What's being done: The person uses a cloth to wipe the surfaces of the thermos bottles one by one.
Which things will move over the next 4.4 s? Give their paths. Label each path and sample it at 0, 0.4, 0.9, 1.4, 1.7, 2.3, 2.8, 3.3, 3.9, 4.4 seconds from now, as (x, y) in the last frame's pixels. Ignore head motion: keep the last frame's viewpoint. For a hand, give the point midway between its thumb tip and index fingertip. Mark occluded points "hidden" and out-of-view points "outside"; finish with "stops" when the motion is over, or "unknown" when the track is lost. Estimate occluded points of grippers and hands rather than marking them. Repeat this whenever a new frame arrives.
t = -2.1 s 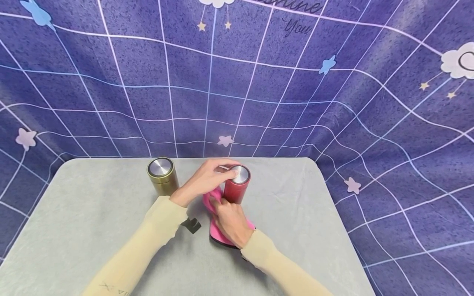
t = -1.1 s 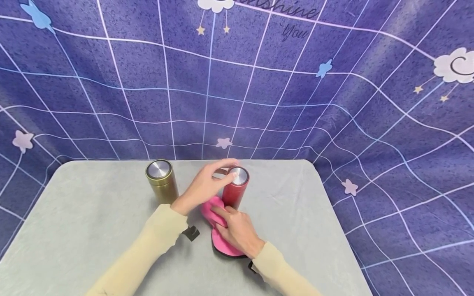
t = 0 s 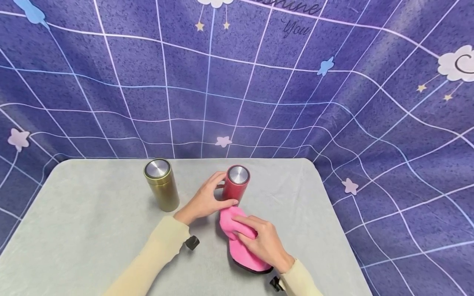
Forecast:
red thermos bottle: (235, 187) (233, 188) (233, 192) (235, 194) (235, 193) (234, 194) (233, 195) (228, 198) stops
pink cloth with gray backing: (242, 240) (250, 240) (263, 221) (263, 204) (264, 202) (267, 201) (262, 192) (254, 189) (247, 186) (248, 186)
left hand: (231, 188) (229, 189) (229, 192) (230, 195) (229, 194) (229, 195) (228, 196) (229, 198) (228, 199) (228, 194)
right hand: (229, 226) (238, 225) (255, 204) (257, 187) (258, 185) (257, 185) (245, 180) (234, 192) (230, 198) (242, 196)

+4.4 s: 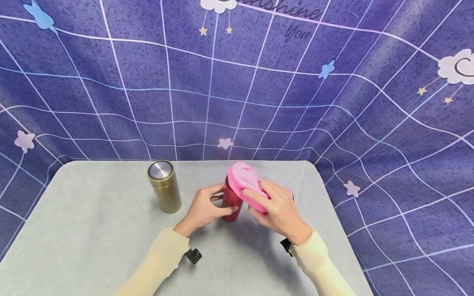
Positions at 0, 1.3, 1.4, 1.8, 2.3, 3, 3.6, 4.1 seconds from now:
pink cloth with gray backing: (250, 187) (265, 197) (265, 197) (259, 196) (253, 194) (249, 203) (257, 201) (257, 197)
left hand: (230, 196) (230, 203) (230, 203) (231, 206) (230, 206) (228, 202) stops
right hand: (244, 197) (248, 187) (248, 187) (242, 191) (234, 199) (240, 207) (250, 195) (246, 186)

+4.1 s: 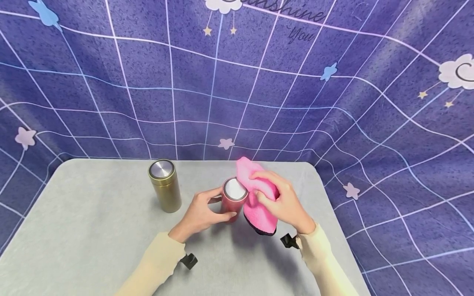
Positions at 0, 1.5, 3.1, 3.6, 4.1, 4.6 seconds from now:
red thermos bottle: (233, 201) (220, 176) (219, 174) stops
pink cloth with gray backing: (258, 197) (252, 209) (252, 221) (250, 224) (248, 227) (252, 224)
left hand: (230, 202) (214, 180) (212, 178) (212, 176) (210, 177) (210, 180)
right hand: (248, 186) (250, 192) (238, 196) unknown

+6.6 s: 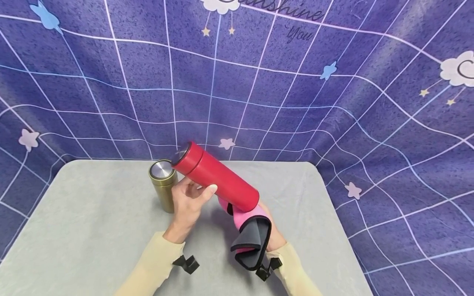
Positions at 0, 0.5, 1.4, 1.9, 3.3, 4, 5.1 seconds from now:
red thermos bottle: (216, 177) (214, 176) (215, 178) (221, 182) (258, 180) (260, 180) (256, 180)
pink cloth with gray backing: (253, 223) (249, 229) (252, 220) (258, 214) (292, 224) (287, 223) (264, 226)
left hand: (208, 180) (208, 182) (210, 185) (215, 189) (253, 177) (255, 178) (201, 210)

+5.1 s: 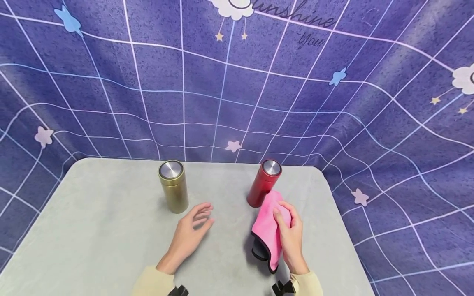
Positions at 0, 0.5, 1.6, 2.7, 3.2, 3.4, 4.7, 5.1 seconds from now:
gold thermos bottle: (174, 187) (174, 187) (174, 187) (174, 188) (176, 189) (180, 189) (193, 186) (193, 185)
pink cloth with gray backing: (270, 229) (263, 236) (229, 203) (225, 199) (225, 199) (225, 197) (216, 196) (217, 199)
left hand: (207, 211) (181, 217) (153, 175) (168, 174) (169, 176) (171, 177) (184, 177) (183, 174)
right hand: (272, 205) (266, 213) (223, 182) (218, 177) (218, 177) (217, 175) (207, 176) (208, 179)

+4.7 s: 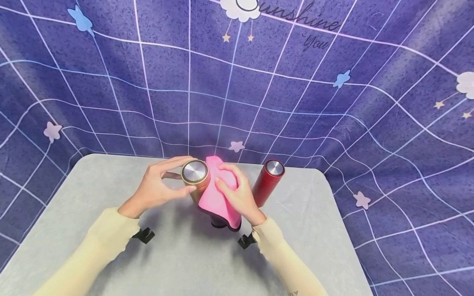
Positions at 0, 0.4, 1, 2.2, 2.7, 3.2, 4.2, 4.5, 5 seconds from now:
pink cloth with gray backing: (219, 194) (220, 198) (219, 207) (217, 196) (218, 196) (217, 205) (221, 206) (220, 203) (222, 195)
left hand: (188, 174) (187, 172) (182, 168) (186, 173) (188, 174) (187, 168) (190, 156) (190, 155) (191, 159)
right hand: (211, 175) (211, 178) (211, 185) (210, 175) (212, 174) (210, 183) (212, 186) (212, 184) (215, 183)

